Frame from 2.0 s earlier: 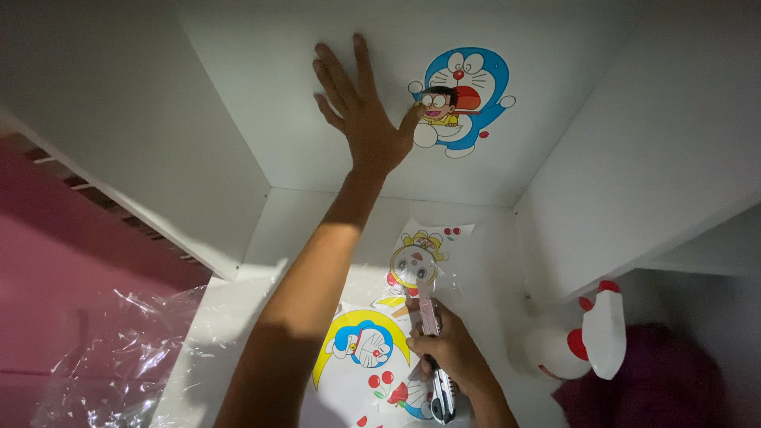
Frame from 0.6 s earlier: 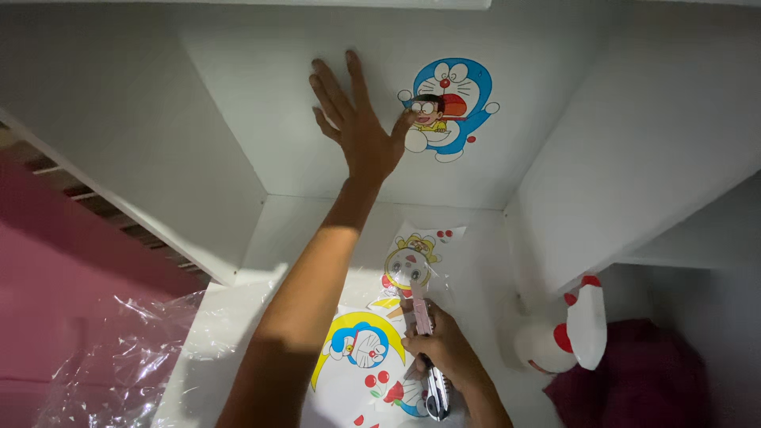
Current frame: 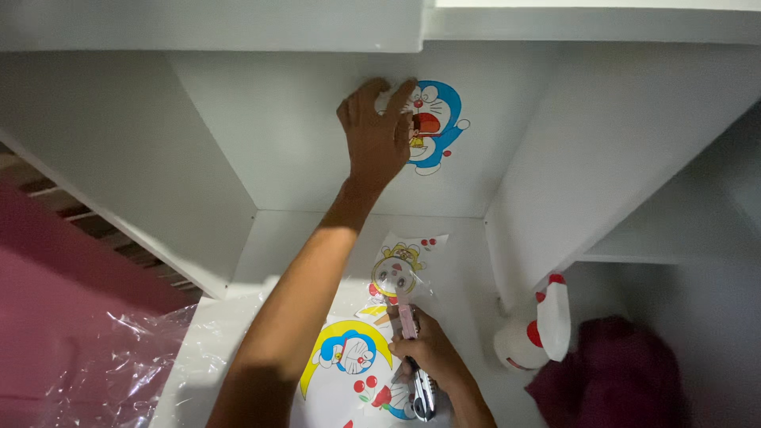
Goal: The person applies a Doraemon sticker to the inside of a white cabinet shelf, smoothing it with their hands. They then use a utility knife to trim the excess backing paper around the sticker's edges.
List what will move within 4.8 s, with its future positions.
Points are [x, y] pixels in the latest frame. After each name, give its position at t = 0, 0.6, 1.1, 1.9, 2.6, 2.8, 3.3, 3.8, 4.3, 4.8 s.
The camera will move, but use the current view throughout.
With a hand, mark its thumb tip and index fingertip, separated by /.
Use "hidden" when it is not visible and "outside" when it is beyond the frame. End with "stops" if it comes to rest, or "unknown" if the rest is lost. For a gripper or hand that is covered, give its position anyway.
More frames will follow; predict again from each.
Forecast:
utility knife: [416, 360] [416, 361] [427, 244] [385, 151] [384, 146] [385, 144] [375, 149] [371, 164] [402, 203] [412, 298]
left hand: [408, 114]/[411, 84] [381, 183]/[376, 164] [370, 319]/[382, 273] [366, 284]/[382, 272] [365, 292]/[374, 263] [370, 289]/[376, 265] [370, 288]/[379, 279] [369, 289]/[379, 282] [342, 266]/[348, 255] [380, 127]/[367, 111]
right hand: [387, 350]/[387, 321] [395, 322]/[384, 311] [411, 254]/[416, 243] [377, 165]/[412, 141] [377, 157]/[411, 137] [375, 154]/[412, 135] [368, 159]/[399, 125] [370, 161]/[406, 137] [394, 206]/[440, 184] [412, 280]/[419, 250]

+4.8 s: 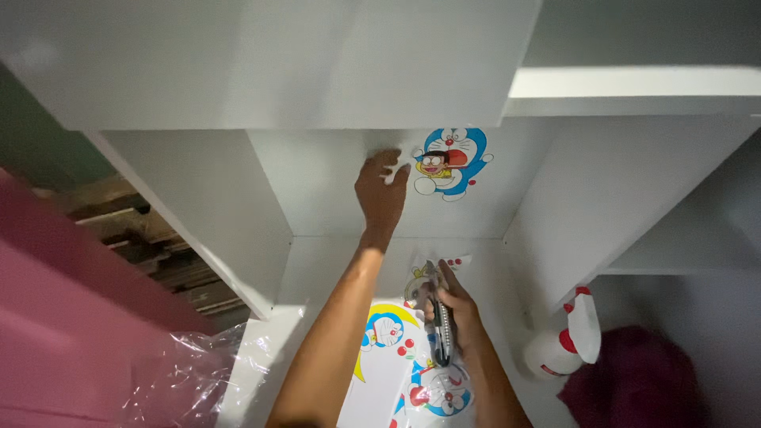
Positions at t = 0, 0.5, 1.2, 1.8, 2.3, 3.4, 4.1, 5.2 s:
Doraemon and Nobita sticker: [451, 162] [452, 161] [451, 162] [450, 163] [451, 164] [453, 164] [455, 164] [459, 175]
left hand: [410, 163]/[399, 150] [420, 151]/[421, 154] [418, 148]/[406, 142] [416, 154]/[416, 147] [423, 151]/[425, 152] [437, 151]/[438, 151] [442, 166]/[435, 155] [448, 165]/[450, 170]

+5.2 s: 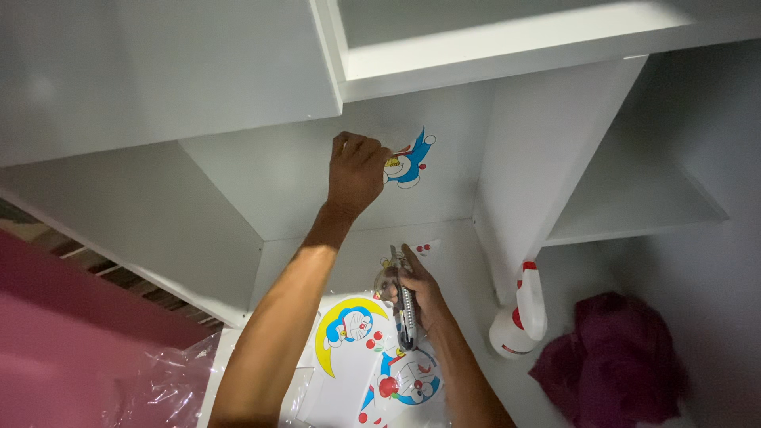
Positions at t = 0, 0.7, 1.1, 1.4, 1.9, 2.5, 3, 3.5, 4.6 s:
Doraemon and Nobita sticker: [404, 159] [403, 169] [404, 169] [405, 174] [399, 181] [402, 192] [402, 205] [384, 241] [249, 375]
utility knife: [404, 302] [404, 301] [405, 300] [403, 302] [403, 302] [404, 300] [405, 299] [407, 298] [390, 346]
left hand: [390, 150]/[392, 156] [389, 169]/[390, 175] [387, 166]/[384, 173] [390, 176]/[392, 173] [386, 196]/[390, 193] [387, 215]/[391, 211] [389, 235]/[388, 236] [345, 242]/[344, 243] [196, 363]/[192, 322]
right hand: [399, 277]/[406, 253] [401, 278]/[404, 255] [399, 283]/[405, 256] [397, 281]/[404, 254] [397, 282]/[405, 250] [396, 281]/[402, 250] [397, 279]/[403, 250] [403, 275]/[405, 260] [307, 369]/[280, 362]

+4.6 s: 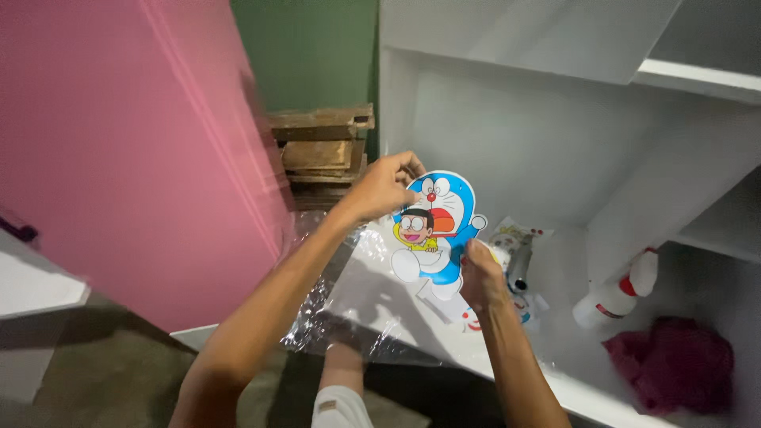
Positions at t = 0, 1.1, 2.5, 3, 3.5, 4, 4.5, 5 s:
Doraemon and Nobita sticker: [436, 233] [376, 224] [384, 246] [381, 252] [376, 251] [390, 241] [404, 242] [423, 271]
left hand: [419, 208]/[426, 184] [352, 239]/[350, 241] [362, 251]/[355, 241] [364, 256]/[371, 239] [360, 249]/[360, 244] [384, 243]/[369, 229] [393, 246]/[386, 235] [420, 287]/[421, 279]
right hand: [471, 246]/[446, 239] [385, 233]/[402, 231] [400, 244]/[425, 204] [393, 265]/[395, 229] [397, 256]/[393, 247] [418, 233]/[423, 245] [396, 250]/[407, 244] [450, 258]/[415, 245]

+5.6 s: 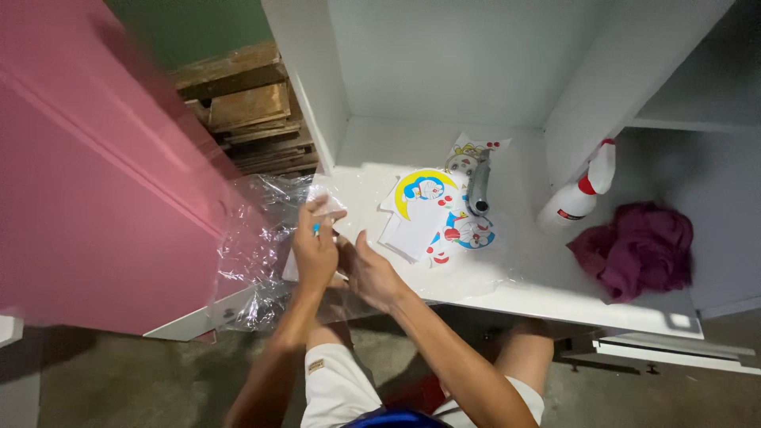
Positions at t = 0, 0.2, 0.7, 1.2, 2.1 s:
Doraemon and Nobita sticker: [325, 231] [314, 238] [359, 266] [297, 265] [196, 264]
left hand: [326, 224]/[330, 205] [291, 216]/[326, 239] [354, 255]/[375, 257] [361, 276]/[350, 238] [206, 253]/[209, 236]
right hand: [364, 230]/[320, 237] [349, 253]/[361, 220] [359, 282]/[354, 247] [356, 246]/[347, 261] [421, 259]/[427, 236]

